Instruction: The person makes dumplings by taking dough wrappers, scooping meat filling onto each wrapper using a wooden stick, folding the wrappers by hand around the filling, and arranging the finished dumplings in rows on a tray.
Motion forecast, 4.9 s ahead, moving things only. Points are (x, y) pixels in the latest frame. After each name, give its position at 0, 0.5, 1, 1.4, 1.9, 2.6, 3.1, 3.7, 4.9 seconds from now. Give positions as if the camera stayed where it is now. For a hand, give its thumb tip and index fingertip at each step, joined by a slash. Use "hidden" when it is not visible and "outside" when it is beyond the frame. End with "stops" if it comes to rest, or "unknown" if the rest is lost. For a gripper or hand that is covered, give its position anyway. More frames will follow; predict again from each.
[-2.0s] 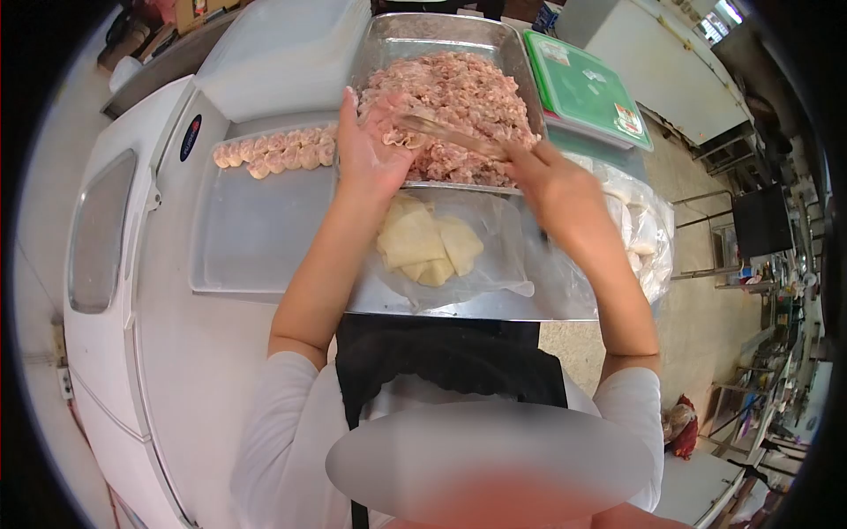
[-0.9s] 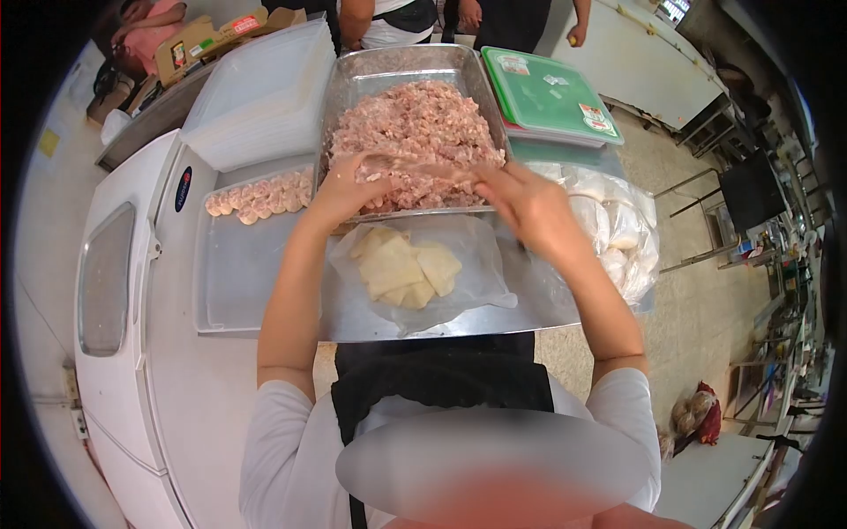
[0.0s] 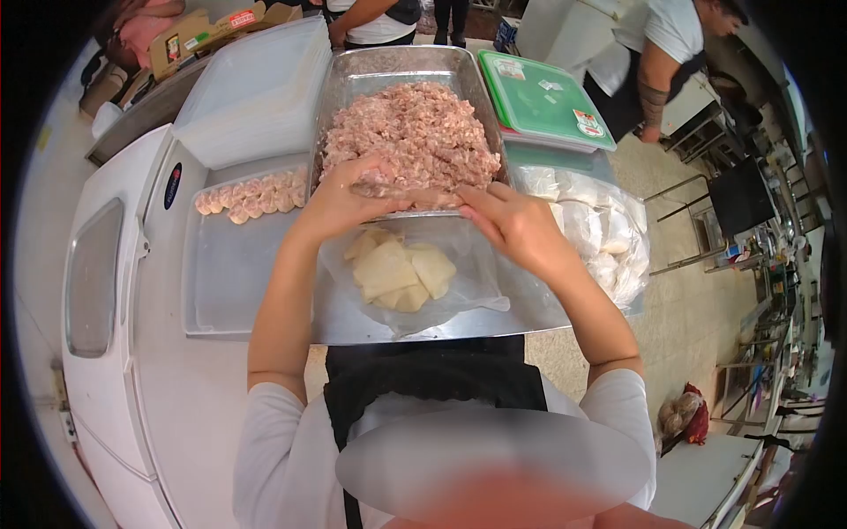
flat wooden stick: (417, 196) (431, 196) (405, 196) (449, 153) (442, 137) (437, 134) (436, 186) (427, 200) (446, 160)
meat dumpling in pale wrapper: (375, 185) (379, 193) (364, 188) (231, 194) (220, 224) (225, 215) stops
meat dumpling in pale wrapper: hidden hidden hidden hidden hidden hidden (375, 274) (359, 264) (409, 185)
left hand: (397, 204)/(387, 178) (401, 214)/(391, 186) (395, 209)/(385, 176) (246, 210)/(233, 194) (227, 225)/(197, 201) (295, 219)/(293, 194) (386, 278)/(385, 264) (346, 243)/(359, 237) (380, 159)/(406, 155)
right hand: (476, 208)/(473, 189) (485, 211)/(479, 193) (464, 213)/(460, 195) (466, 171)/(453, 171) (467, 167)/(452, 172) (460, 176)/(449, 172) (463, 190)/(475, 189) (446, 200)/(457, 203) (471, 173)/(467, 182)

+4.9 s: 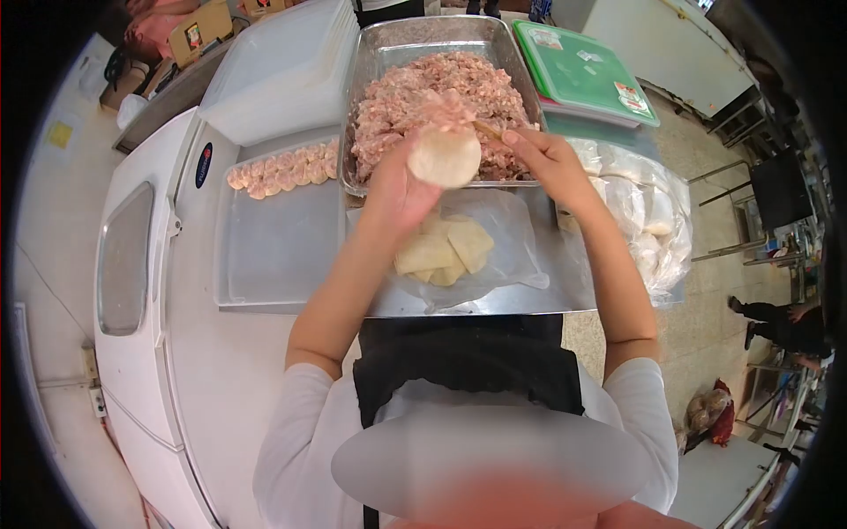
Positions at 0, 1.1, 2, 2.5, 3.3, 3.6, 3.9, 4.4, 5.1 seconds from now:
flat wooden stick: (482, 128) (460, 126) (466, 154) (485, 130) (466, 121) (486, 126) (445, 161) (460, 135) (475, 101)
meat dumpling in pale wrapper: (443, 155) (395, 124) (397, 149) (381, 151) (418, 157) (392, 158) (389, 166) (333, 163) (243, 196)
left hand: (411, 127)/(440, 124) (417, 143)/(404, 99) (427, 164)/(412, 147) (412, 172)/(404, 134) (438, 183)/(429, 129) (422, 181)/(416, 122) (415, 180)/(405, 152) (361, 185)/(342, 154) (252, 201)/(228, 174)
right hand: (508, 142)/(504, 151) (511, 157)/(506, 145) (515, 163)/(511, 146) (535, 150)/(535, 136) (520, 156)/(516, 135) (533, 156)/(533, 145) (498, 175)/(493, 162) (498, 158)/(496, 149) (505, 134)/(490, 139)

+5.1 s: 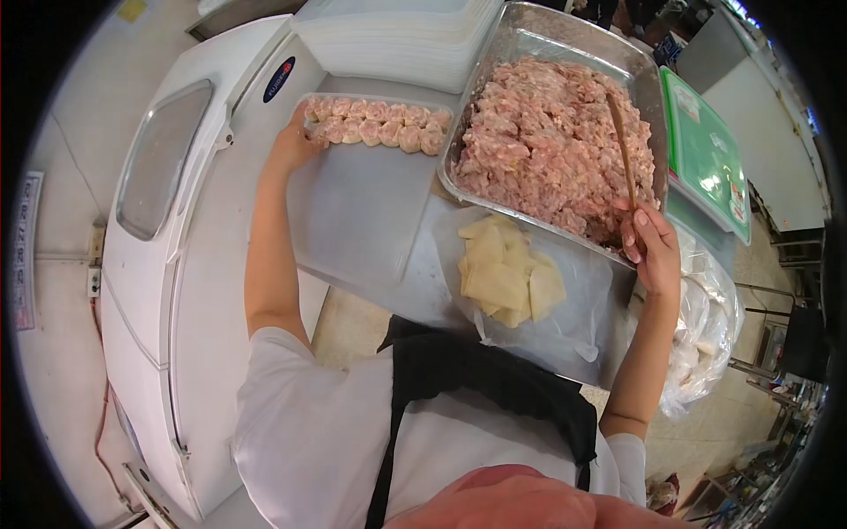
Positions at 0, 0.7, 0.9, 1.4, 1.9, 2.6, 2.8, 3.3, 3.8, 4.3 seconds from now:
flat wooden stick: (623, 156) (627, 148) (635, 156) (615, 170) (600, 227) (582, 220) (623, 227) (616, 192) (607, 194) (597, 192)
meat dumpling in pale wrapper: hidden hidden hidden (549, 302) (496, 254) (497, 290) (462, 285) (549, 215) (527, 149) (534, 141)
left hand: (324, 141)/(305, 101) (331, 138)/(323, 99) (468, 236)/(477, 214) (558, 300)/(563, 290) (492, 235)/(502, 225) (511, 287)/(521, 274) (486, 264)/(485, 261) (529, 192)/(553, 178) (479, 97)/(533, 99) (502, 90)/(544, 107)
right hand: (638, 210)/(618, 202) (644, 206)/(618, 208) (650, 205)/(623, 210) (642, 219)/(624, 214) (643, 244)/(648, 243) (604, 235)/(610, 241) (635, 240)/(648, 246) (635, 225)/(622, 239) (627, 251)/(634, 235) (628, 246)/(632, 230)

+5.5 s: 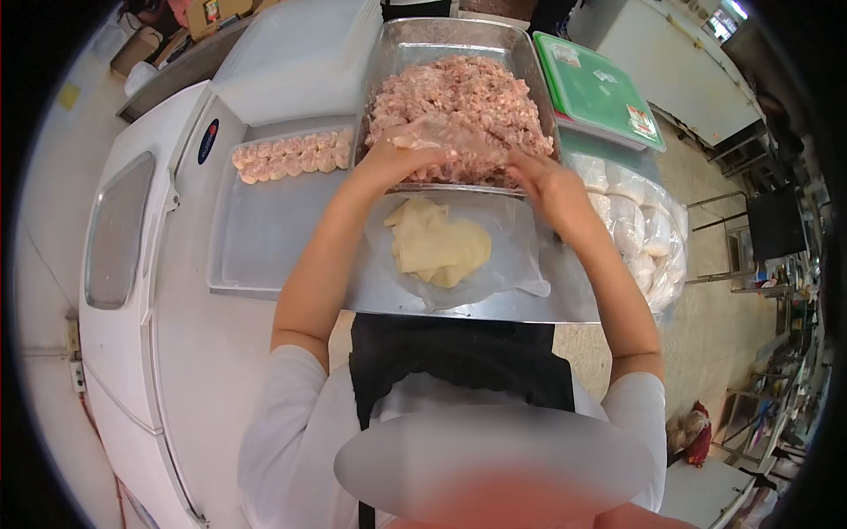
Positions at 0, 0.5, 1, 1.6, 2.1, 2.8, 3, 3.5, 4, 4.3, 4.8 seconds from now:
flat wooden stick: (457, 151) (458, 170) (494, 157) (440, 158) (455, 145) (503, 118) (507, 119) (510, 116) (520, 107) (515, 101) (513, 110)
meat dumpling in pale wrapper: (413, 139) (417, 161) (411, 147) (413, 148) (376, 144) (234, 179) (238, 177) (241, 176) (241, 176) (241, 176) hidden
left hand: (448, 158)/(445, 136) (446, 180)/(450, 141) (424, 171)/(415, 124) (428, 168)/(411, 126) (401, 158)/(388, 129) (236, 179)/(220, 154) (239, 176)/(228, 152) (234, 186)/(224, 170) (229, 189)/(217, 182) (228, 187)/(214, 185) (233, 189)/(214, 175)
right hand: (516, 179)/(514, 161) (508, 197)/(504, 185) (539, 175)/(539, 160) (495, 173)/(492, 155) (505, 168)/(505, 152) (527, 141)/(514, 145) (526, 143)/(515, 146) (525, 136)/(517, 148) (533, 134)/(521, 138) (529, 132)/(522, 145) (532, 136)/(528, 152)

